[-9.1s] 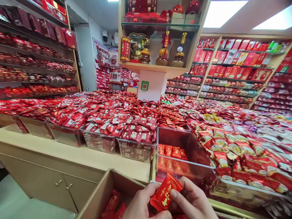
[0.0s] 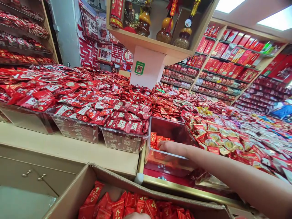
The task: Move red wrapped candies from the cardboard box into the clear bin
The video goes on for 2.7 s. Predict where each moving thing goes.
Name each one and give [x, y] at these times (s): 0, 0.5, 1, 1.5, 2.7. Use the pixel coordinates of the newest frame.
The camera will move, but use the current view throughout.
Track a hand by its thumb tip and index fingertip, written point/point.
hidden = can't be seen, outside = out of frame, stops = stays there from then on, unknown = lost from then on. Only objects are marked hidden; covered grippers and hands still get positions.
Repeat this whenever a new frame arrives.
right hand: [164, 158]/[165, 158] [167, 158]/[165, 157] [175, 143]/[174, 143] outside/[152, 217] [166, 216]/outside

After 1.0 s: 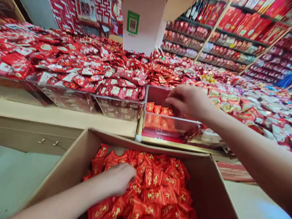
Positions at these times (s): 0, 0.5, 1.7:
left hand: [127, 186]/[132, 187] [141, 175]/[141, 166] [152, 171]/[148, 143]
right hand: [168, 107]/[167, 108] [152, 172]/[148, 166] [157, 162]/[156, 165]

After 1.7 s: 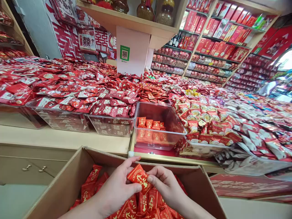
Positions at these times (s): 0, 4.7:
left hand: [143, 187]/[140, 157] [140, 166]/[136, 179]
right hand: [147, 177]/[147, 181] [144, 173]/[141, 184]

